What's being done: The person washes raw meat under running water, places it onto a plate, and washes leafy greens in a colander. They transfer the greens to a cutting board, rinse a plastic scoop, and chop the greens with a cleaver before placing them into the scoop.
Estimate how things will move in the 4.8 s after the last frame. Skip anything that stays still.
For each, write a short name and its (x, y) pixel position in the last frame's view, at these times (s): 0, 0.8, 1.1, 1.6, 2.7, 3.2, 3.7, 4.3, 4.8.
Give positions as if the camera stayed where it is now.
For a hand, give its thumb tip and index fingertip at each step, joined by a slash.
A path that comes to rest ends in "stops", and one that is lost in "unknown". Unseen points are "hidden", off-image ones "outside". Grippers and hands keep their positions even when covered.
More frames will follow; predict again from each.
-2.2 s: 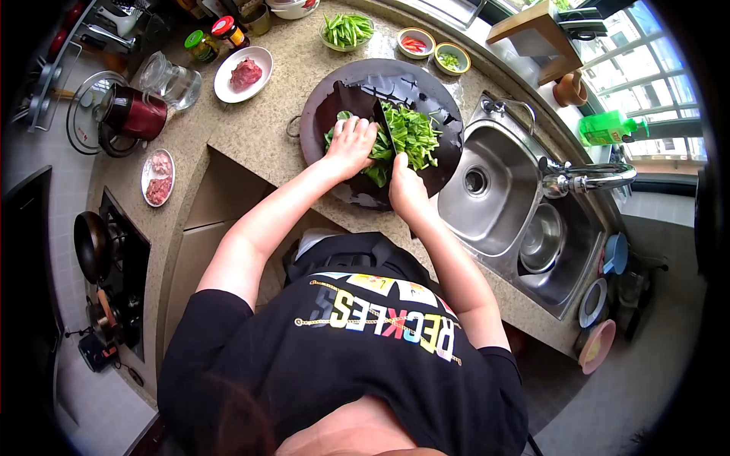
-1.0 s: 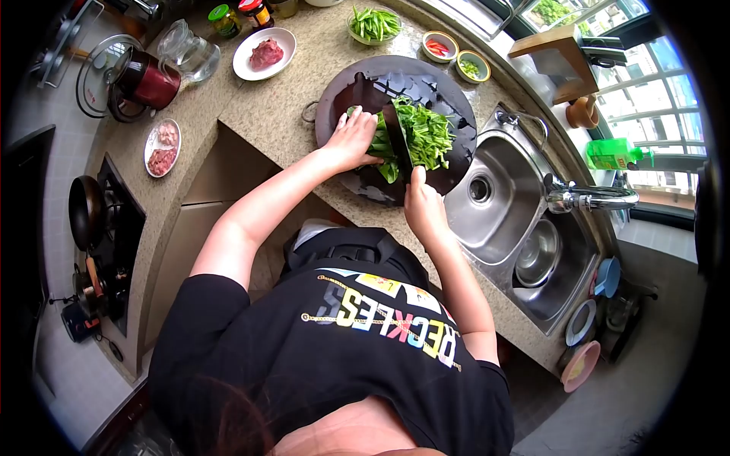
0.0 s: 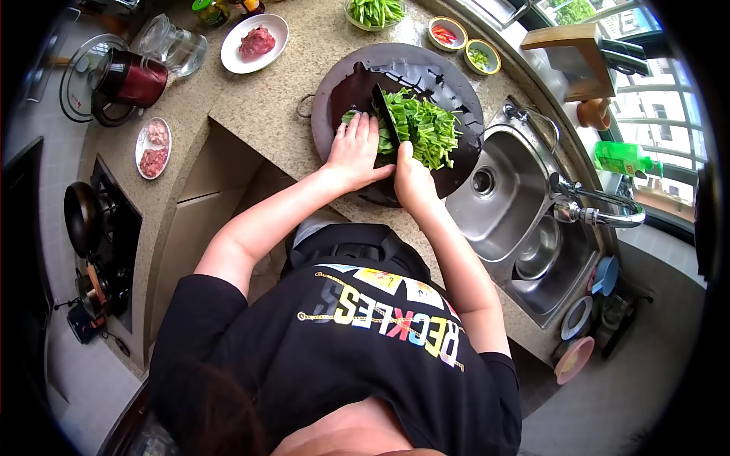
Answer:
cleaver: (386, 119) (398, 136) (414, 138) (390, 148) (371, 121) (372, 123) (373, 152) (354, 124) (384, 126)
left hand: (389, 163)/(373, 118) (367, 151)/(372, 118) (366, 143)/(372, 119) (364, 154)/(362, 130) (356, 136)/(355, 124) (357, 153)/(359, 142) (353, 154)/(353, 143) (352, 159)/(352, 152) (348, 155)/(348, 141)
right hand: (402, 167)/(405, 155) (406, 189)/(418, 175) (414, 193)/(427, 183) (401, 195)/(410, 186) (389, 175)/(392, 160) (393, 175)/(397, 162) (387, 196)/(394, 189) (371, 175)/(374, 161) (387, 173)/(400, 157)

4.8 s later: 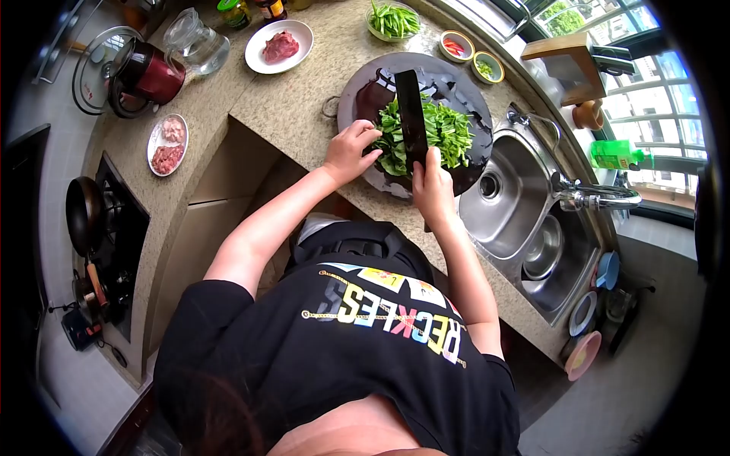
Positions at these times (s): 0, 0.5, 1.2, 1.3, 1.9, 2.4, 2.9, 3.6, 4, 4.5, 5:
cleaver: (412, 123) (443, 147) (469, 105) (469, 100) (468, 103) (472, 112) stops
blue plastic scoop: (607, 269) (607, 269) (607, 269) (607, 269) (607, 269) (607, 269) (613, 274) (600, 272) (577, 258) (522, 219) (518, 208)
chrome faucet lever: hidden hidden hidden hidden hidden hidden (590, 209) (578, 197) (570, 192) stops
left hand: (377, 150)/(378, 136) (406, 146)/(411, 139) (365, 153)/(373, 148) (357, 155)/(364, 149) (359, 162)/(368, 157) (443, 204)/(458, 203) (540, 251)/(548, 248) (559, 202)/(574, 189) (527, 197)/(525, 178) (504, 214)/(502, 198) (494, 205)/(488, 193)
right hand: (416, 165)/(428, 151) (435, 183)/(442, 172) (489, 152)/(494, 129) (486, 145)/(492, 124) (479, 147)/(487, 136) (566, 252)/(567, 251) (602, 281)/(594, 279) (577, 298)/(576, 295) (558, 294)/(556, 289) (512, 263)/(509, 259) (523, 229)/(526, 219)

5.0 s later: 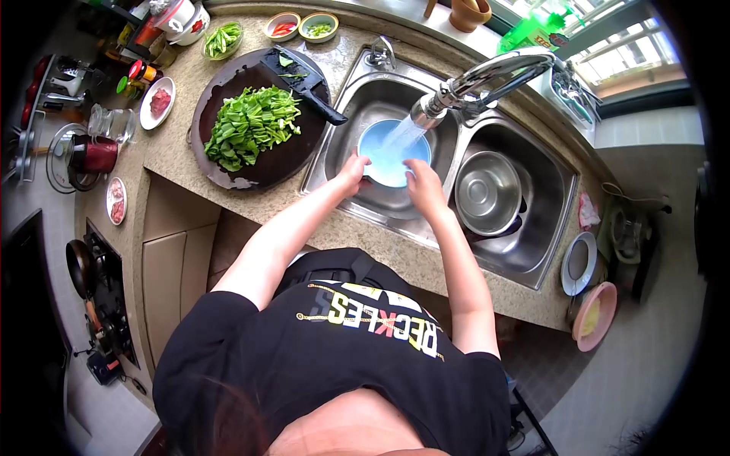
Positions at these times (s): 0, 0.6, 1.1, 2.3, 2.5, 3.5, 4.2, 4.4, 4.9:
blue plastic scoop: (394, 153) (398, 162) (393, 152) (384, 145) (387, 151) (393, 169) (397, 148) (397, 161) (402, 162)
left hand: (370, 161)/(368, 151) (373, 175)/(371, 152) (370, 164)/(361, 145) (357, 137)/(351, 134) (356, 142)/(352, 141) (368, 151)/(361, 145) (372, 147)/(377, 151) (371, 167)/(373, 163) (378, 176)/(380, 169)
right hand: (409, 176)/(408, 163) (400, 161)/(401, 159) (389, 161)/(390, 154) (401, 184)/(405, 168) (370, 185)/(366, 181) (391, 144)/(393, 142) (409, 186)/(413, 190) (412, 201)/(415, 203) (406, 203)/(414, 201)

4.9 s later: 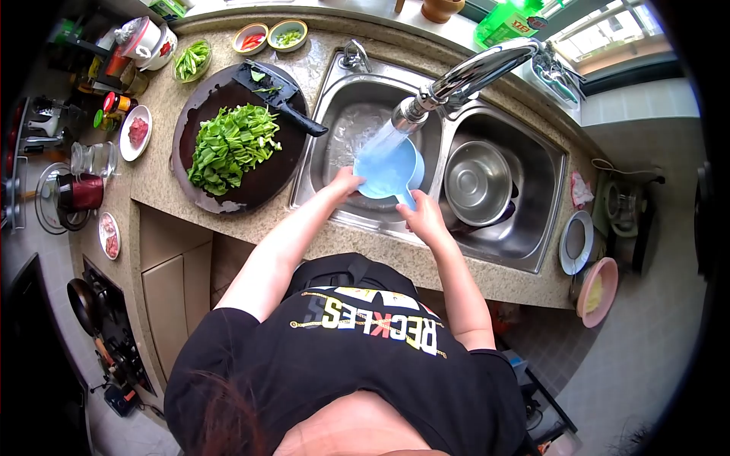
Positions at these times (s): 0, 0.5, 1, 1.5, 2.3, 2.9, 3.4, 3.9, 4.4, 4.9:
blue plastic scoop: (388, 166) (383, 154) (375, 124) (388, 145) (369, 129) (358, 134) (387, 182) (395, 197) (389, 201) (360, 196)
left hand: (365, 180)/(367, 173) (359, 158)/(365, 162) (377, 147)/(346, 111) (383, 174)/(368, 135) (373, 160)/(344, 124) (379, 158)/(329, 141) (349, 214)/(335, 190) (304, 224)/(305, 210) (156, 194)/(156, 187) (169, 183)/(157, 170)
right hand: (396, 208)/(404, 205) (399, 193)/(401, 190) (379, 161)/(375, 170) (401, 159)/(405, 155) (438, 108)/(452, 92) (375, 191)/(381, 178) (403, 216)/(396, 223) (413, 229)/(405, 236) (387, 237)/(381, 239) (359, 235)/(356, 240)

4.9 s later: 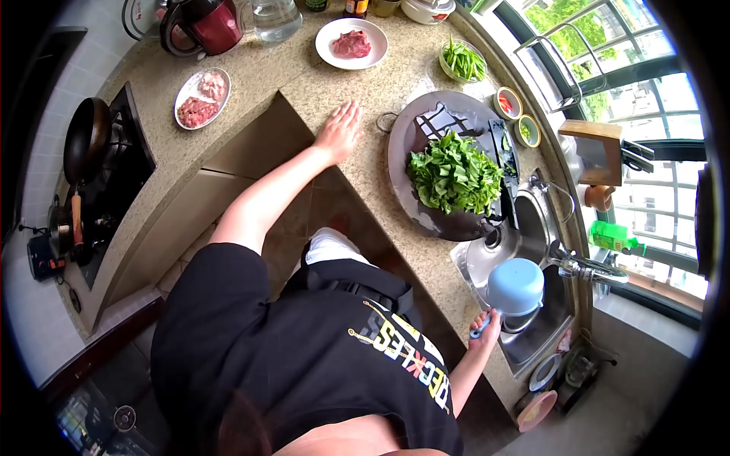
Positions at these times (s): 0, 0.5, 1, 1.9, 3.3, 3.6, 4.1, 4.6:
blue plastic scoop: (514, 287) (525, 278) (540, 309) (542, 319) (545, 328) (537, 327) stops
left hand: (361, 132)/(358, 107) (402, 232)/(395, 205) (501, 302)/(502, 288) (569, 265)/(560, 264) (525, 267)/(521, 257) (491, 281)/(489, 280) (477, 287)/(489, 281) (456, 255)/(473, 251)
right hand: (495, 309)/(490, 310) (505, 303)/(500, 303) (519, 332)/(515, 333) (519, 340)/(515, 338) (522, 347)/(518, 343) (520, 341)/(516, 339) (521, 340)/(516, 339) (515, 330)/(509, 331)

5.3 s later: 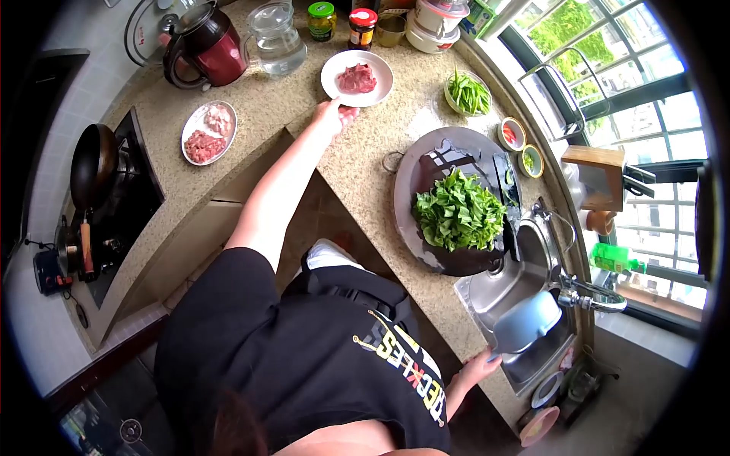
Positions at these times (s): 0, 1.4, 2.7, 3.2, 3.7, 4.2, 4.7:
cleaver: (508, 194) (508, 194) (501, 202) (416, 162) (440, 165) (450, 199) (516, 235)
blue plastic scoop: (526, 323) (353, 136) stops
white plate with a piece of raw meat: (357, 79) (343, 63) stops
left hand: (339, 95)/(345, 101) (303, 107)/(302, 94) (510, 224)/(514, 212) (408, 148)/(388, 132) (360, 135)/(353, 126) (361, 136)/(354, 135) (353, 141)/(350, 140)
right hand: (491, 347)/(490, 347) (406, 210)/(419, 191) (521, 276)/(530, 264) (466, 229)/(463, 215) (477, 244)/(488, 230) (480, 278)/(489, 273) (487, 300)/(492, 296)

